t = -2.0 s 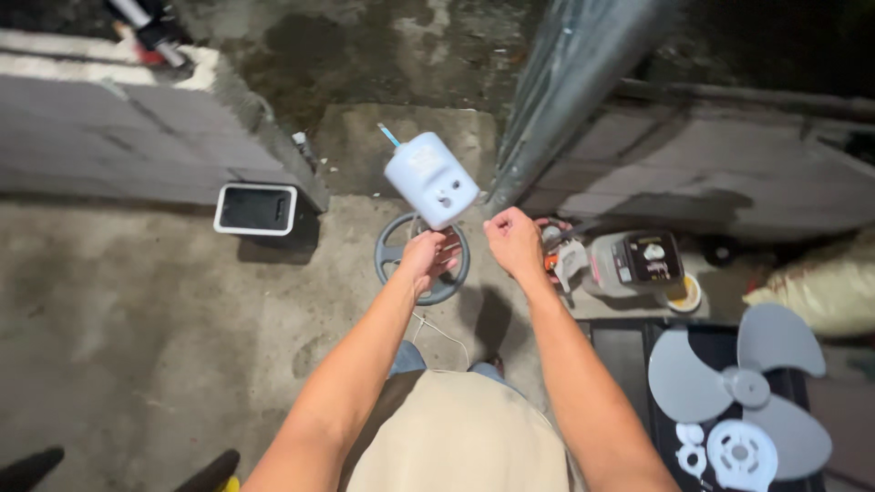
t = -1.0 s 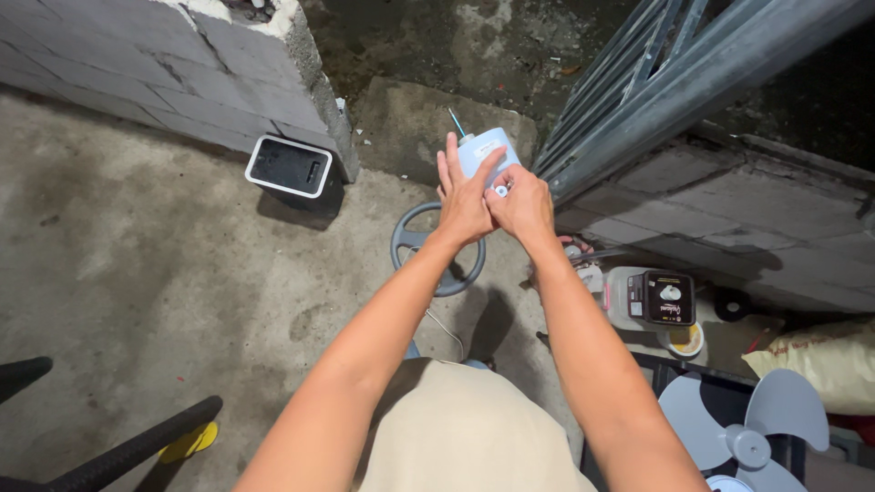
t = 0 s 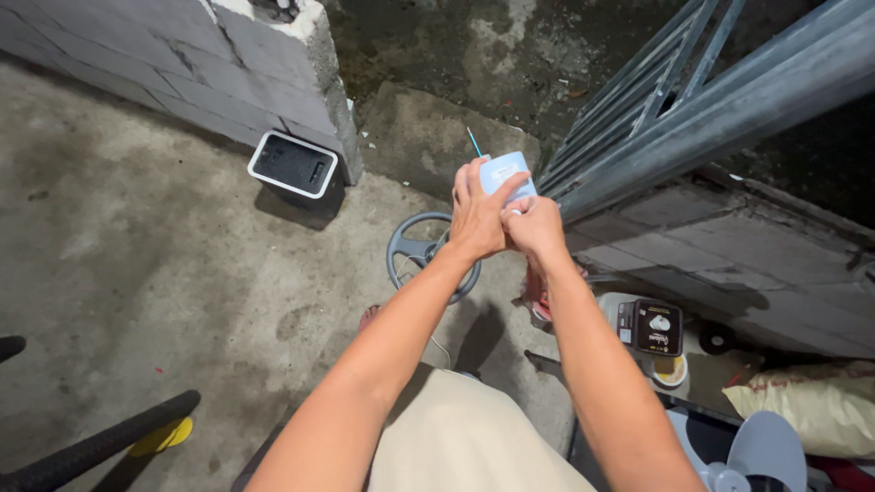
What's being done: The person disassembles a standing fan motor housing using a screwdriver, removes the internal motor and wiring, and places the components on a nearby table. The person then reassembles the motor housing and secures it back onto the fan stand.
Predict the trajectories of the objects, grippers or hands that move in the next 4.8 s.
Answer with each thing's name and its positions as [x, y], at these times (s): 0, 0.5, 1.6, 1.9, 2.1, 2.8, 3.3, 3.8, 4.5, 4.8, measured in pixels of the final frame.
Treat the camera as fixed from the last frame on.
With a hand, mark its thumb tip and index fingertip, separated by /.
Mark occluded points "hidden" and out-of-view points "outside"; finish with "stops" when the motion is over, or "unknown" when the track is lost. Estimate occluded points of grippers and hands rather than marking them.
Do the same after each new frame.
pale blue motor housing cover: [507, 179] [512, 178] [509, 189] [523, 190] [516, 183] stops
small white control knob: hidden hidden [540, 219] [548, 216] [576, 229] outside outside outside hidden hidden
red-handled screwdriver: hidden hidden hidden hidden hidden outside outside [655, 485] outside outside
left hand: [521, 228]/[526, 179] [528, 220]/[532, 181] [533, 242]/[528, 175] [546, 243]/[546, 183] [575, 262]/[590, 226] outside outside [654, 491]/[640, 478] outside outside
right hand: [505, 215]/[509, 216] [512, 210]/[516, 217] [531, 219]/[539, 212] [548, 221]/[556, 205] [575, 237]/[586, 229] outside outside outside outside outside

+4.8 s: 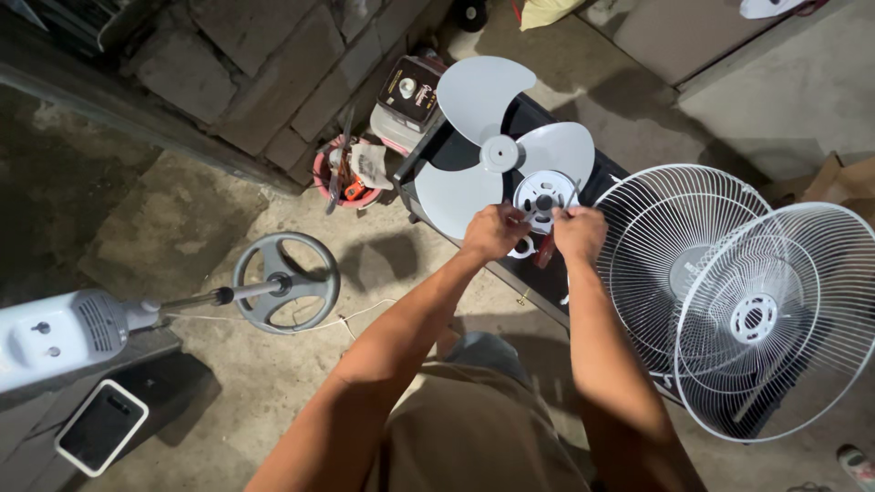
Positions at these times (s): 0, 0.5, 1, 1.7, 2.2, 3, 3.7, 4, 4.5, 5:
pale blue motor housing cover: [55, 338] [55, 338] [55, 338] [55, 338] [44, 340] [67, 326] [83, 326] [93, 321] [126, 312] [162, 300]
left hand: [529, 227]/[521, 218] [490, 219]/[490, 211] [401, 206]/[399, 205] [182, 315]/[185, 313] [93, 367]/[79, 377] [58, 361]/[34, 364] [72, 364]/[47, 364] [82, 359]/[56, 361] [117, 349]/[92, 348] [157, 337]/[132, 332]
right hand: [555, 208]/[568, 215] [555, 205]/[570, 204] [451, 166]/[460, 162] [185, 267]/[187, 253] [107, 366]/[32, 303] [108, 361]/[38, 305] [126, 360]/[63, 302] [138, 355]/[75, 297] [166, 346]/[108, 287] [195, 342]/[154, 274]

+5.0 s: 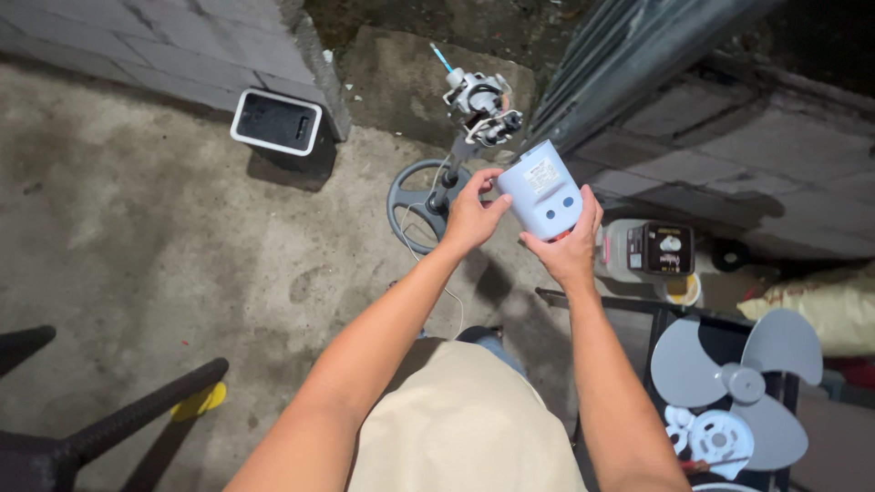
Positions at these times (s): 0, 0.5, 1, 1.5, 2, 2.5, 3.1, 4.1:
pale blue motor housing cover: [543, 190] [595, 246] [701, 350] [781, 479] outside outside outside outside
red-handled screwdriver: [711, 463] [711, 463] [711, 463] [711, 463] [711, 463] [711, 463] outside outside
left hand: [509, 199]/[499, 173] [562, 247]/[557, 213] [671, 359]/[668, 299] [744, 474]/[738, 405] outside/[781, 463] outside/[776, 476] outside/[745, 469] outside
right hand: [523, 237]/[587, 187] [560, 284]/[643, 259] [656, 376]/[756, 390] outside outside outside outside outside

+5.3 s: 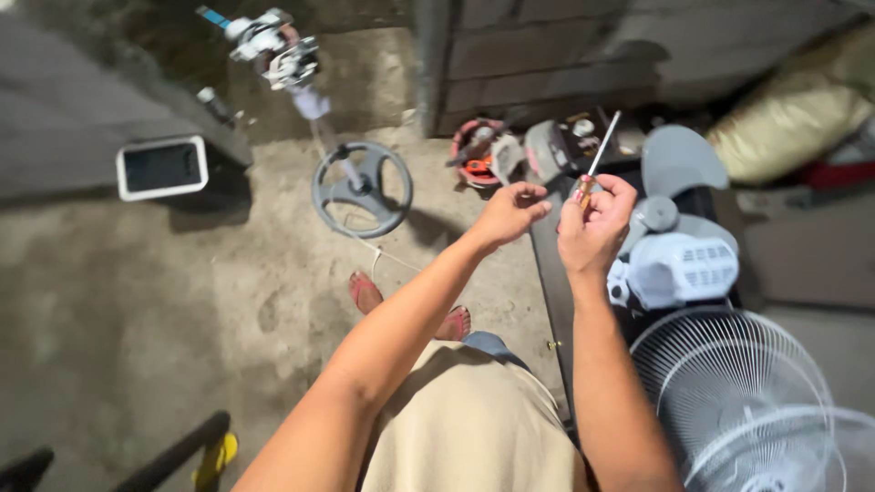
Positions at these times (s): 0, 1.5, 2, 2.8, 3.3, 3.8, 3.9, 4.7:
red-handled screwdriver: [591, 178] [316, 167] [327, 150] [325, 146] [316, 146] [307, 150] [304, 154] hidden
fan stand with motor and round base: [304, 89] [304, 89] [318, 111] [316, 110] [299, 106] stops
left hand: [548, 207]/[544, 195] [311, 159]/[314, 156] [324, 118]/[303, 96] [328, 111]/[320, 107] [313, 118]/[306, 108] [307, 132]/[317, 135] [302, 134]/[313, 136] [305, 108]/[284, 98]
right hand: [575, 193]/[598, 180] [342, 181]/[345, 175] [340, 170]/[342, 160] [335, 166]/[339, 152] [325, 151]/[327, 154] [315, 164]/[314, 163] [314, 167]/[314, 165] [320, 109]/[320, 108]

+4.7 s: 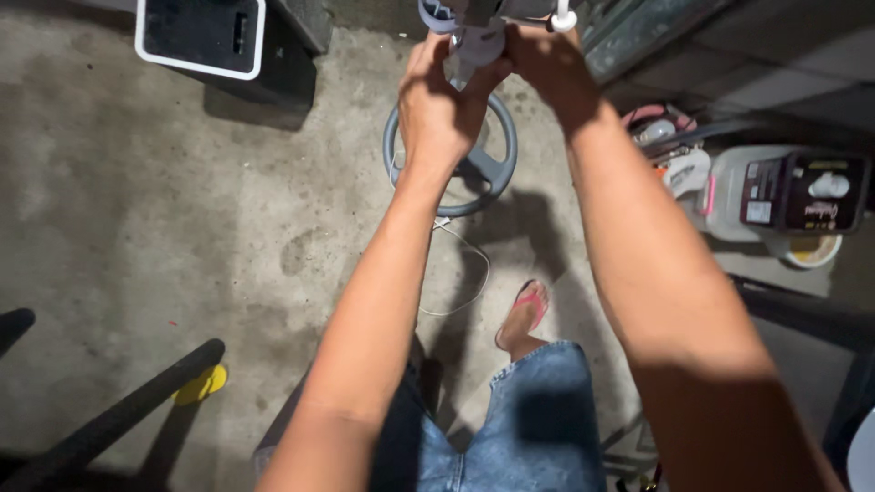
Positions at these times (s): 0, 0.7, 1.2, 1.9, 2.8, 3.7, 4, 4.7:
fan stand with motor and round base: [479, 34] outside [479, 11] [476, 28] [475, 29] [475, 24] [479, 20] [483, 35]
left hand: [506, 67]/[468, 25] [502, 86]/[473, 59] [510, 98]/[497, 49] [494, 98]/[483, 69] [500, 101]/[476, 62] [492, 100]/[477, 76] [491, 99]/[473, 78] [479, 105]/[474, 81]
right hand: [505, 42]/[505, 39] [494, 61]/[491, 43] [512, 83]/[509, 66] [519, 82]/[510, 73] [520, 84]/[517, 45] [514, 87]/[513, 67] [527, 79]/[518, 61] [519, 83]/[511, 79]

